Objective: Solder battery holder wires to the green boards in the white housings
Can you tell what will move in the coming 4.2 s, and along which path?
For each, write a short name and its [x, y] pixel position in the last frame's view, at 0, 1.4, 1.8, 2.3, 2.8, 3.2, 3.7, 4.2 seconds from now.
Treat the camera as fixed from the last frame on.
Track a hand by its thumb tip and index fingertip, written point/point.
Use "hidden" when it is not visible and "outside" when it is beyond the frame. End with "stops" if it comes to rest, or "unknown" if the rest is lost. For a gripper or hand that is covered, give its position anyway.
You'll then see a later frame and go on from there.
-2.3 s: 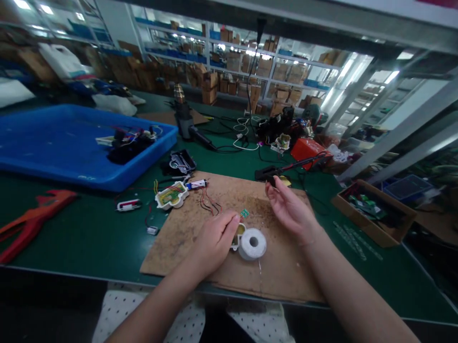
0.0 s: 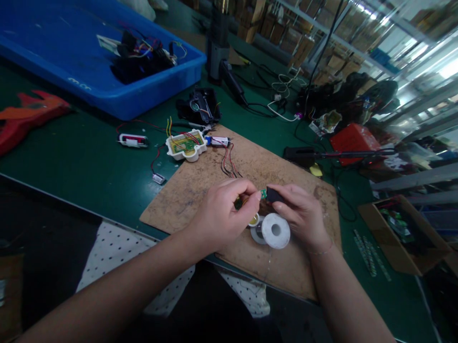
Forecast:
white housing with green board: [251, 217] [251, 217] [251, 217] [251, 217] [251, 217] [257, 199] [286, 201] [412, 177]
black heat-shrink sleeve: [274, 195] [285, 199] [290, 194] [290, 188] [281, 193] [272, 195] [331, 183] outside
blue and white battery: [218, 141] [218, 141] [218, 141] [218, 141] [218, 141] [218, 141] [218, 141] [281, 188]
small green circuit board: [263, 193] hidden hidden hidden [294, 188] [294, 187] [302, 182] hidden
left hand: [256, 195]/[255, 203] [257, 209]/[257, 208] [261, 204]/[260, 204] [275, 200]/[273, 192] [263, 200]/[264, 200] [265, 203]/[272, 189] [291, 188]/[291, 187] unknown
right hand: [271, 204]/[264, 188] [280, 206]/[278, 205] [289, 199]/[278, 183] [289, 192]/[277, 183] [279, 198]/[266, 190] [269, 204]/[262, 204] [272, 206]/[269, 199] [375, 186]/[380, 168]

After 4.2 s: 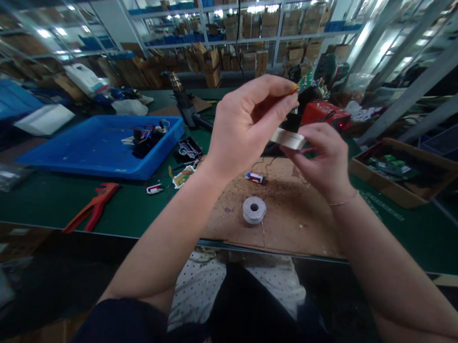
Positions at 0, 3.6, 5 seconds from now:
white housing with green board: [288, 138] [275, 203] [275, 203]
black battery holder with wires: [188, 151] [196, 200] [195, 220]
blue and white battery: [255, 178] [284, 181] [284, 181]
left hand: [284, 93]/[293, 99] [186, 199]/[187, 184] [199, 237]/[183, 215]
right hand: [286, 150]/[285, 139] [231, 285]/[213, 284] [200, 224]/[201, 223]

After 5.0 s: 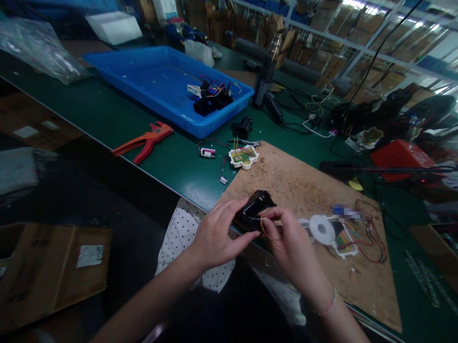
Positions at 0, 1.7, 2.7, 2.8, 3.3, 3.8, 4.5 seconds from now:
black battery holder with wires: [255, 211] [269, 203] [268, 206] [268, 207] [281, 212] [267, 199] [271, 200]
small green circuit board: hidden hidden hidden hidden hidden [335, 242] [326, 235]
left hand: [256, 231]/[250, 201] [276, 226]/[287, 223] [311, 241]/[317, 232] [312, 242]/[320, 235] [331, 252]/[336, 255] [314, 237]/[317, 239] [323, 243]/[326, 244]
right hand: [267, 220]/[264, 219] [369, 271]/[387, 268] [321, 269]/[332, 258] [328, 267]/[336, 258] [357, 259]/[357, 248] [344, 240]/[340, 232] [331, 235]/[335, 226]

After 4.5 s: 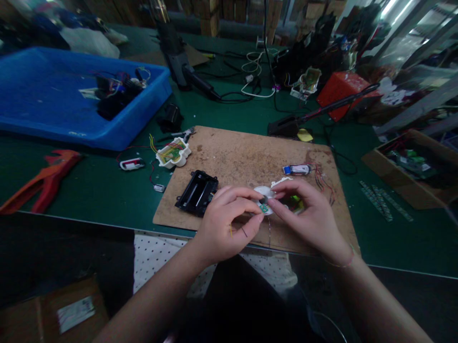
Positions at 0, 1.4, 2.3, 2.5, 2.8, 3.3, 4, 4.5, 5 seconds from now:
black and red soldering iron: [343, 102] [395, 109] [355, 221] [353, 223] [348, 222] [345, 221] [345, 221] [344, 223] [300, 208]
left hand: [259, 216]/[261, 217] [254, 218]/[256, 220] [256, 218]/[257, 220] [256, 219]/[257, 221] [256, 218]/[256, 221] [256, 218]/[257, 221] [256, 218]/[257, 221] [255, 218]/[256, 222] [243, 225]/[248, 209]
right hand: [271, 202]/[273, 192] [391, 93]/[371, 111] [343, 205]/[337, 219] [336, 208]/[336, 222] [332, 209]/[329, 220] [331, 210]/[328, 220] [335, 208]/[332, 220] [329, 208]/[329, 194] [268, 210]/[283, 183]

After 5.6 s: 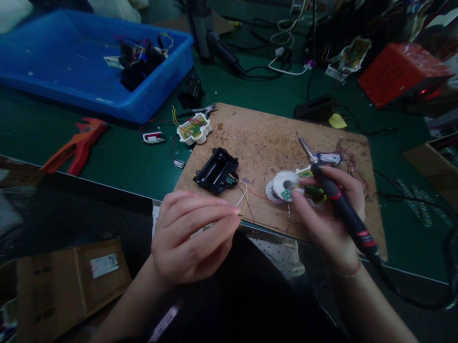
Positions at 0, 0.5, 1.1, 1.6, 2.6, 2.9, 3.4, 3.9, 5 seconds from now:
black and red soldering iron: [336, 198] [336, 198] [336, 198] [337, 197] [336, 196] [335, 196] [378, 202] [389, 218] [384, 221]
left hand: [231, 227]/[241, 226] [252, 233]/[261, 227] [234, 197]/[240, 196] [236, 185]/[238, 175] [280, 202]/[280, 205] [279, 199]/[282, 201] [277, 202]/[276, 204] stops
right hand: [291, 197]/[322, 168] [292, 198]/[320, 168] [291, 197]/[321, 169] [292, 196]/[320, 169] [294, 195]/[321, 168] [294, 195]/[322, 168] [350, 191]/[362, 170] [416, 211]/[366, 213] [381, 204]/[353, 216]

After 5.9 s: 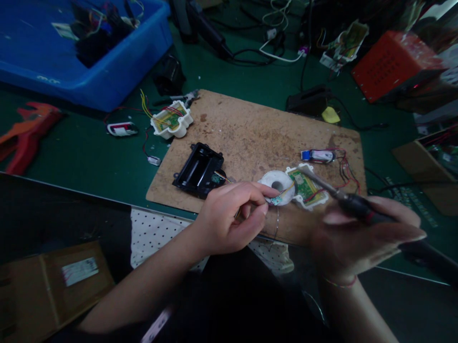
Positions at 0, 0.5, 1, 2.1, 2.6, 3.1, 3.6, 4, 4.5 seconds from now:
black and red soldering iron: [390, 229] [329, 210] [326, 209] [327, 209] [327, 207] [328, 208] [356, 223] [385, 239] [376, 234]
left hand: [263, 209]/[261, 212] [253, 216]/[259, 210] [215, 221]/[229, 216] [264, 201]/[264, 205] [267, 201]/[266, 207] [267, 203]/[269, 207] [265, 205]/[265, 209] stops
right hand: [387, 217]/[342, 196] [281, 199]/[307, 172] [280, 198]/[307, 171] [282, 199]/[309, 172] [281, 199]/[307, 172] [285, 199]/[313, 171] unknown

